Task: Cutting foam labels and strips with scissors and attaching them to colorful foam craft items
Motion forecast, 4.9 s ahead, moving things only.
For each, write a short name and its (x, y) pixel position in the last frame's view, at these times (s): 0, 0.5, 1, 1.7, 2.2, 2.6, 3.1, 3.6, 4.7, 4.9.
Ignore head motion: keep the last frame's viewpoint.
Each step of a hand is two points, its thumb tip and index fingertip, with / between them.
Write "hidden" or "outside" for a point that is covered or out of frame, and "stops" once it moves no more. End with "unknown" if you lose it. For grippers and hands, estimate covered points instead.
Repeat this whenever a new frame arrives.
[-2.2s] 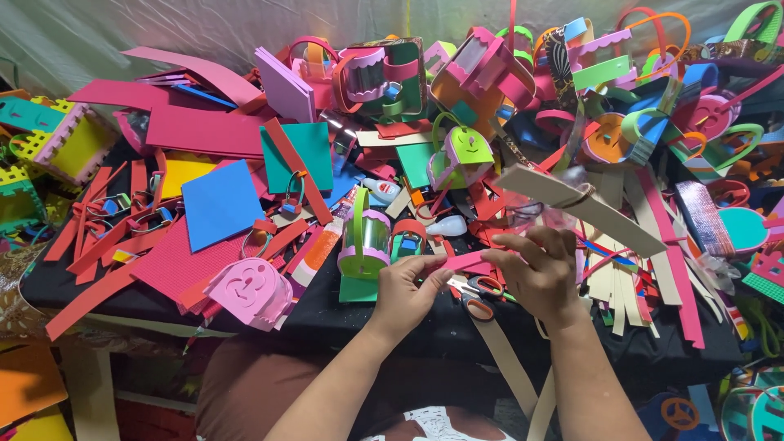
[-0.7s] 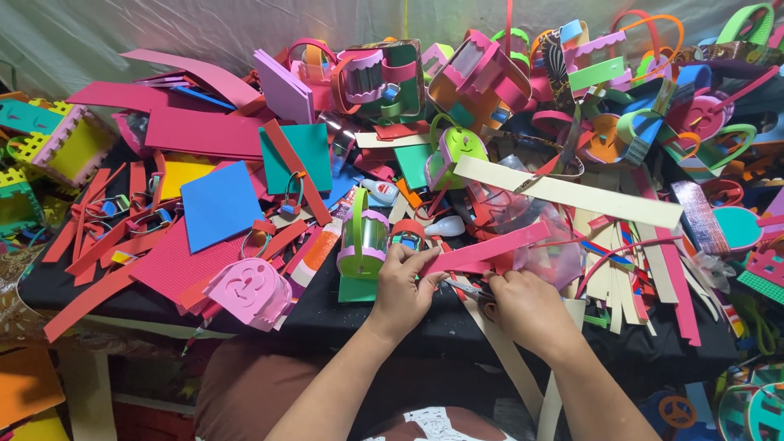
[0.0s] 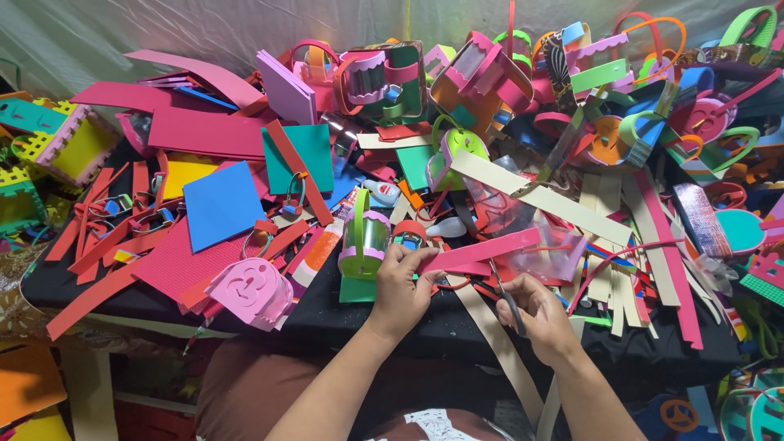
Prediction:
pink foam strip: (468, 255) (465, 255) (465, 254) (466, 266) (468, 268) (467, 271) (469, 277) (467, 281) (449, 279) (433, 284)
black and orange scissors: (507, 298) (499, 286) (502, 287) (495, 299) (494, 301) (495, 302) (497, 304) (497, 305) (550, 251) (541, 254)
pink foam offcut: hidden hidden hidden hidden hidden hidden hidden hidden (545, 200) (498, 256)
clear plastic bag: (537, 240) (537, 240) (537, 240) (537, 240) (537, 240) (537, 240) (537, 240) (537, 240) (542, 192) (537, 205)
left hand: (442, 269)/(436, 246) (440, 271)/(434, 247) (442, 271)/(438, 252) (462, 270)/(466, 257) (460, 272)/(465, 259) (458, 275)/(462, 261) (459, 284)/(466, 272) (460, 284)/(467, 273) (436, 285)/(441, 253) (409, 280)/(423, 271)
right hand: (500, 303)/(507, 298) (499, 288)/(490, 283) (499, 288)/(491, 277) (487, 306)/(481, 290) (491, 310)/(479, 294) (486, 312)/(480, 296) (490, 313)/(481, 300) (490, 321)/(482, 301) (553, 258)/(559, 243) (549, 258)/(547, 236)

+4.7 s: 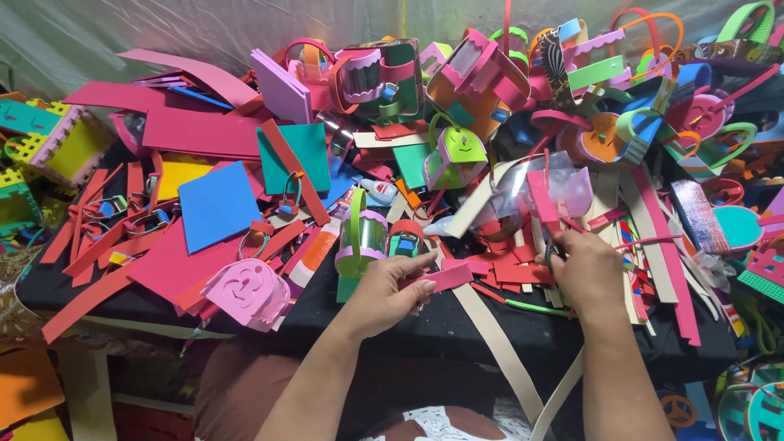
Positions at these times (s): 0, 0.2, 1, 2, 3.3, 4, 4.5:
pink foam strip: (446, 278) (430, 283) (382, 291) (385, 286) (385, 285) (387, 279) (389, 279)
pink foam offcut: (541, 198) (479, 256) stops
clear plastic bag: (539, 190) (534, 203) (510, 245) stops
left hand: (433, 284)/(438, 252) (406, 280)/(420, 270) (361, 306)/(365, 288) (378, 292)/(377, 279) (375, 297)/(371, 286) (379, 294)/(377, 283) (380, 289)/(384, 280)
right hand: (551, 255)/(556, 240) (546, 255)/(544, 234) (393, 300)/(388, 279) (393, 297)/(389, 280) (403, 293)/(396, 275) (400, 286)/(398, 270) (399, 287)/(393, 273)

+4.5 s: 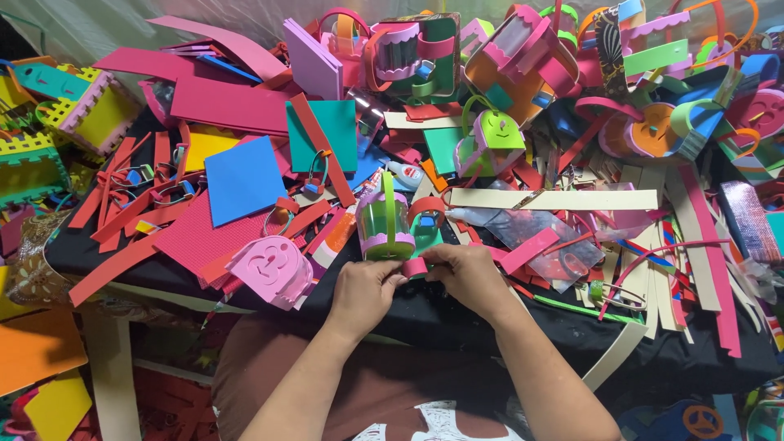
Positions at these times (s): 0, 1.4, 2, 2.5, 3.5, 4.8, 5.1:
pink foam strip: (414, 267) (416, 269) (417, 268) (423, 268) (428, 251) (442, 227) (425, 217)
black and orange scissors: hidden hidden hidden hidden (685, 220) (475, 273) (452, 292)
clear plastic bag: (548, 239) (548, 239) (548, 239) (559, 205) (535, 226) stops
left hand: (404, 277)/(409, 268) (415, 284)/(407, 269) (423, 293)/(425, 282) (428, 291)/(427, 286) (436, 270)/(439, 261) (446, 246)/(442, 237) (434, 237)/(427, 230)
right hand: (424, 276)/(419, 261) (430, 265)/(421, 253) (578, 233)/(577, 222) (552, 227)/(572, 213) (687, 249)/(713, 222) (446, 276)/(458, 243) (425, 303)/(432, 274)

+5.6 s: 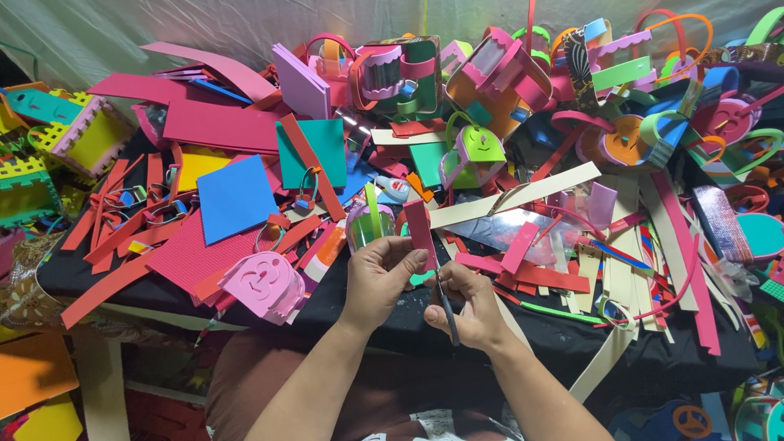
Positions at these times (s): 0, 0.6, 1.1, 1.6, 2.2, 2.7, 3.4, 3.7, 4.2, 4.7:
pink foam strip: (420, 234) (417, 233) (423, 238) (417, 250) (420, 254) (426, 259) (431, 272) (429, 272) (435, 279) (438, 292)
black and orange scissors: (445, 301) (444, 301) (449, 303) (447, 307) (450, 306) (454, 308) (456, 317) (456, 315) (461, 317) (463, 325)
left hand: (430, 247)/(423, 240) (428, 251)/(421, 250) (433, 257)/(427, 256) (422, 252)/(417, 258) (425, 256)/(422, 267) (429, 261)/(428, 272) (432, 267)/(432, 279) (434, 267)/(434, 279) (443, 272)/(441, 286) (442, 276)/(441, 290)
right hand: (420, 310)/(423, 287) (420, 308)/(427, 289) (424, 313)/(431, 288) (424, 320)/(431, 296) (430, 320)/(451, 279) (435, 328)/(452, 279) (440, 337)/(452, 281) (438, 336)/(453, 285) (441, 342)/(454, 280) (446, 349)/(451, 279)

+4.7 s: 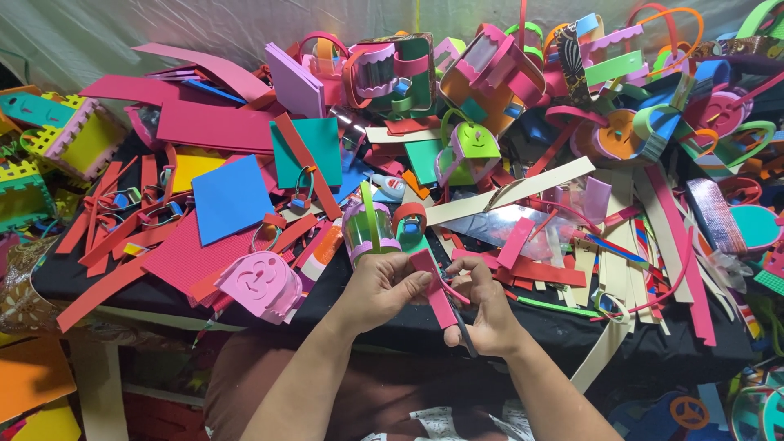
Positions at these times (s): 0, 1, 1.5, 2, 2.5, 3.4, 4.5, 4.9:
pink foam strip: (434, 288) (433, 292) (434, 291) (439, 303) (441, 306) (442, 313) (419, 245) (424, 239)
black and orange scissors: (459, 321) (455, 310) (454, 303) (455, 310) (456, 311) (460, 314) (519, 269) (526, 242)
clear plastic bag: (512, 229) (512, 229) (512, 229) (512, 229) (512, 229) (512, 229) (512, 229) (539, 208)
left hand: (437, 272)/(436, 287) (438, 275)/(436, 290) (432, 268)/(430, 278) (433, 275)/(435, 285) (440, 281)/(439, 292) (442, 277)/(441, 290) (405, 246)/(398, 235) (402, 248)/(403, 250)
right hand: (443, 345)/(447, 276) (441, 345)/(462, 291) (443, 339)/(465, 285) (445, 348)/(458, 291) (435, 337)/(460, 288) (438, 334)/(461, 291) (527, 286)/(531, 266) (536, 259)/(543, 258)

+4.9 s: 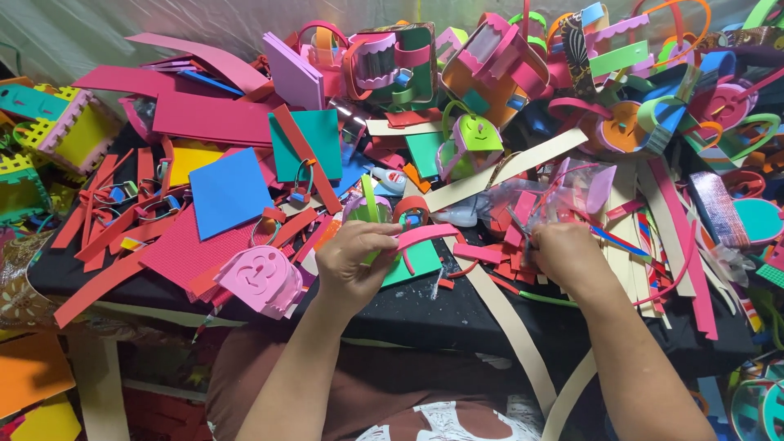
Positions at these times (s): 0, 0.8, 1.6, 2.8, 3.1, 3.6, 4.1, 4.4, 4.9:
pink foam strip: (424, 234) (385, 255) (395, 263) stops
black and orange scissors: (526, 236) (522, 259) stops
clear plastic bag: (539, 202) (521, 212) stops
left hand: (401, 244)/(403, 246) (358, 265)/(366, 269) (376, 268)/(380, 275) (388, 277)/(389, 265) stops
right hand: (535, 254)/(542, 252) (402, 266)/(404, 242) (403, 271)/(396, 251) (409, 271)/(399, 255) (409, 272)/(398, 258) (408, 271)/(400, 258) stops

